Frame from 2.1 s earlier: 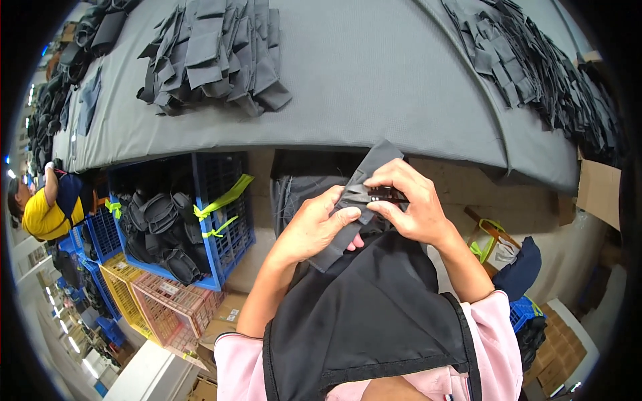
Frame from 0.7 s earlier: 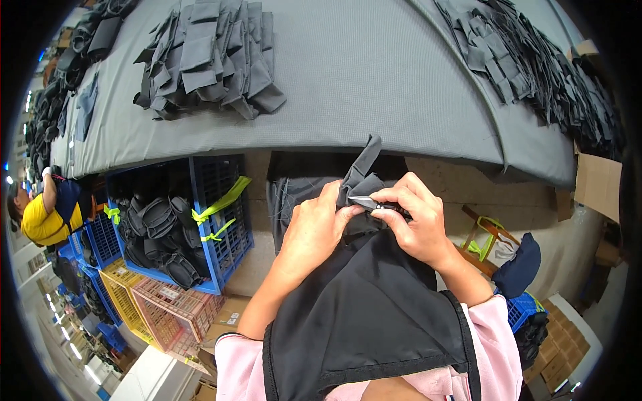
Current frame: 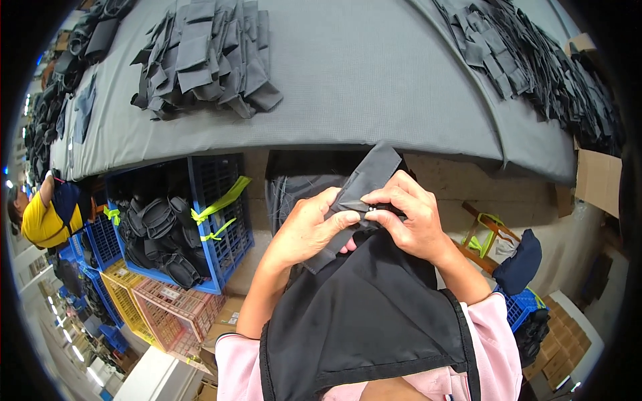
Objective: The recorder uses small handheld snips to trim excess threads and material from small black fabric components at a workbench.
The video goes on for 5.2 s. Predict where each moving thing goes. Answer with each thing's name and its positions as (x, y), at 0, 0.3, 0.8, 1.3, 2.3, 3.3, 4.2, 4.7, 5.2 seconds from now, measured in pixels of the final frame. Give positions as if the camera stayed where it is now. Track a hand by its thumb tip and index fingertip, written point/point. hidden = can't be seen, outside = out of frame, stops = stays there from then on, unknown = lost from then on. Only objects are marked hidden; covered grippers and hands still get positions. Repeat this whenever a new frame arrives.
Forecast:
small black thread snips: (369, 209) (366, 201) (369, 204) (398, 177) (382, 178) (385, 176) (365, 220) (357, 221) (337, 228)
dark gray looped fabric strap: (353, 203) (352, 198) (345, 179) (346, 182) (359, 180) (359, 184) (298, 152) (303, 154) (305, 154)
left hand: (357, 214)/(355, 210) (355, 207)/(357, 194) (340, 184)/(348, 173) (343, 189)/(353, 176) (354, 201)/(347, 168) (357, 199)/(353, 170) (284, 142)/(295, 132) (287, 144)/(303, 135) (294, 144)/(303, 135)
right hand: (372, 214)/(370, 197) (368, 206)/(368, 191) (375, 213)/(378, 196) (394, 181)/(401, 164) (384, 185)/(385, 167) (383, 179)/(383, 164) (362, 227)/(366, 212) (359, 227)/(361, 216) (343, 235)/(341, 220)

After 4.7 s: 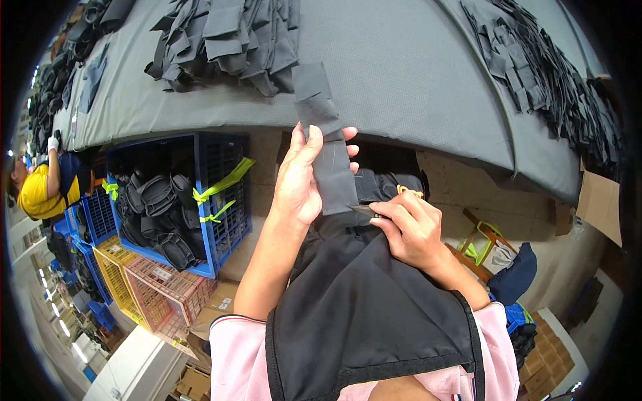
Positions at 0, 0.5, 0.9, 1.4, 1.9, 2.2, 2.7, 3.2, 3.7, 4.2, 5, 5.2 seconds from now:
small black thread snips: (374, 213) (353, 218) (353, 219) (361, 221) (369, 220) (365, 217) (365, 218) (360, 219) (359, 220) (377, 226) (384, 203) (379, 201)
dark gray looped fabric strap: (326, 139) (329, 139) (332, 141) (329, 141) (331, 140) (326, 140) (326, 140) (327, 140) (329, 141) (333, 141) (337, 145) (342, 148)
right hand: (375, 219)/(379, 207) (358, 226)/(359, 210) (358, 227)/(358, 210) (364, 227)/(366, 210) (370, 226)/(371, 212) (366, 224)/(369, 210) (365, 225)/(370, 211) (363, 227)/(366, 211) (364, 228)/(364, 213) (367, 222)/(364, 213) (390, 213)/(392, 194) (382, 214)/(385, 193)

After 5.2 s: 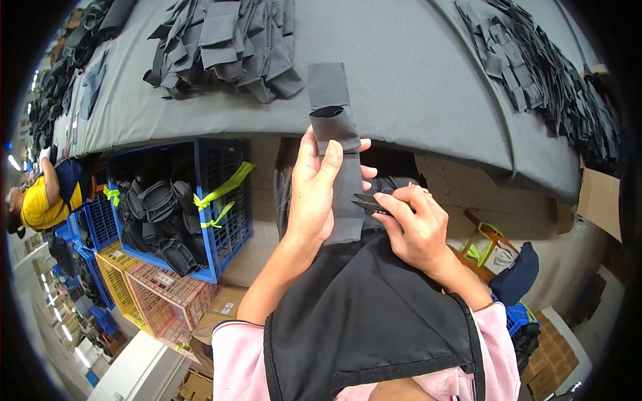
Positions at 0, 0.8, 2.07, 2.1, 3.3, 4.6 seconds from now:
small black thread snips: (376, 205) (387, 211) (364, 212) (363, 212) (380, 141) (401, 201)
dark gray looped fabric strap: (338, 152) (340, 153) (348, 160) (348, 160) (374, 204) (364, 206)
left hand: (334, 138)/(338, 127) (337, 140)/(334, 122) (344, 147)/(344, 129) (344, 147)/(344, 129) (392, 232)/(367, 203) (377, 230)/(372, 191)
right hand: (379, 217)/(382, 196) (387, 221)/(391, 202) (368, 220)/(372, 206) (369, 219)/(373, 206) (369, 155)/(368, 158) (397, 209)/(402, 192)

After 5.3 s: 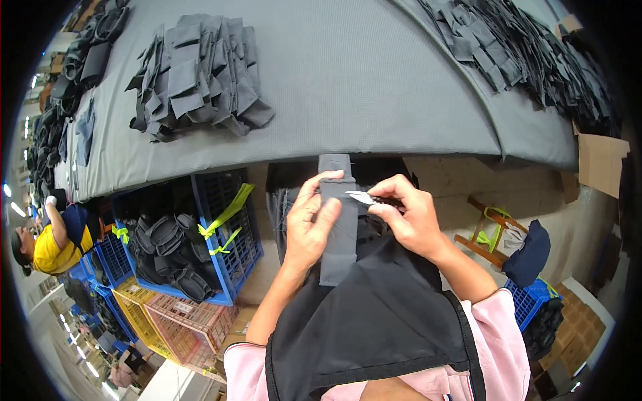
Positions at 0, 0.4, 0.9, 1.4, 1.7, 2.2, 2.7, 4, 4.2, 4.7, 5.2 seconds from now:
small black thread snips: (373, 200) (360, 264) (389, 197) (382, 180) (393, 188) (385, 192) (384, 190) (382, 216) (377, 215) (382, 217) (372, 224)
dark gray looped fabric strap: (339, 220) (336, 206) (348, 186) (344, 178) (346, 182) (346, 186) (342, 185) (342, 207) (345, 207) stops
left hand: (337, 202)/(343, 190) (312, 162)/(327, 170) (299, 155)/(320, 143) (344, 195)/(337, 195) (344, 186)/(342, 182) (350, 195)/(348, 191) (345, 194)/(333, 205) (332, 180)/(320, 210) (333, 182)/(321, 210) (337, 183)/(323, 211) (339, 185)/(325, 213)
right hand: (374, 208)/(377, 194) (367, 256)/(352, 238) (363, 218)/(374, 215) (366, 193)/(368, 183) (385, 194)/(394, 174) (383, 196)/(387, 181) (377, 200)/(378, 179) (380, 225)/(384, 205) (377, 224)/(380, 204) (380, 224)/(385, 208) (373, 231)/(377, 215)

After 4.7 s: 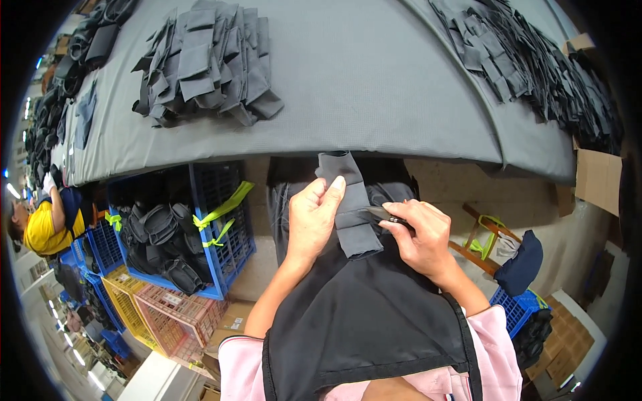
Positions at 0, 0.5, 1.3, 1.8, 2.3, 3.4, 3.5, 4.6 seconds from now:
small black thread snips: (384, 216) (374, 223) (372, 225) (372, 226) (374, 236) (380, 191) (382, 203) hidden
dark gray looped fabric strap: (350, 205) (351, 207) (353, 209) (354, 208) (356, 210) (349, 162) (343, 162) (189, 45)
left hand: (340, 180)/(325, 207) (343, 182)/(327, 210) (346, 184)/(332, 211) (348, 186)/(327, 211) (347, 185)/(328, 211) (323, 145)/(340, 152) (312, 151)/(328, 153) (191, 87)/(184, 73)
right hand: (382, 223)/(388, 207) (375, 229)/(380, 214) (374, 232)/(382, 222) (374, 230)/(383, 226) (375, 230)/(376, 222) (360, 193)/(371, 199) (361, 206)/(371, 213) (456, 55)/(470, 48)

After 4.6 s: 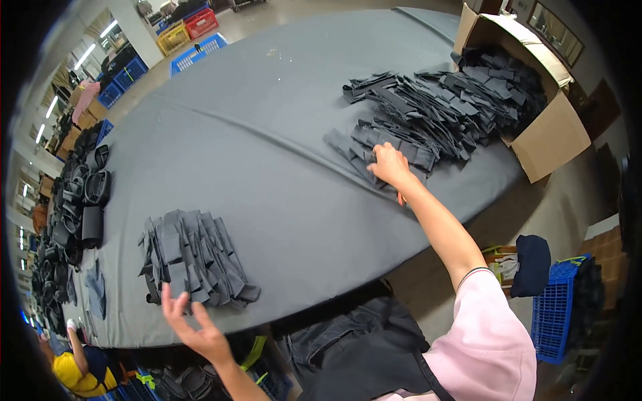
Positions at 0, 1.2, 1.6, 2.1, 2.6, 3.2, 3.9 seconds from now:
small black thread snips: hidden (347, 254) (347, 275) (327, 280) (332, 296) (338, 319) (338, 330)
dark gray looped fabric strap: (379, 152) (331, 280) (320, 292) (318, 290) (328, 322) (326, 343) (328, 350)
left hand: (196, 305)/(187, 297) (315, 291)/(317, 277) (321, 301)/(309, 281) (305, 304)/(306, 283) (302, 304)/(311, 305) (299, 313)/(323, 324) (310, 317)/(330, 329)
right hand: (368, 169)/(377, 153) (340, 261)/(337, 273) (330, 286)/(324, 271) (335, 289)/(318, 271) (339, 310)/(329, 299) (352, 319)/(332, 313) (361, 320)/(338, 324)

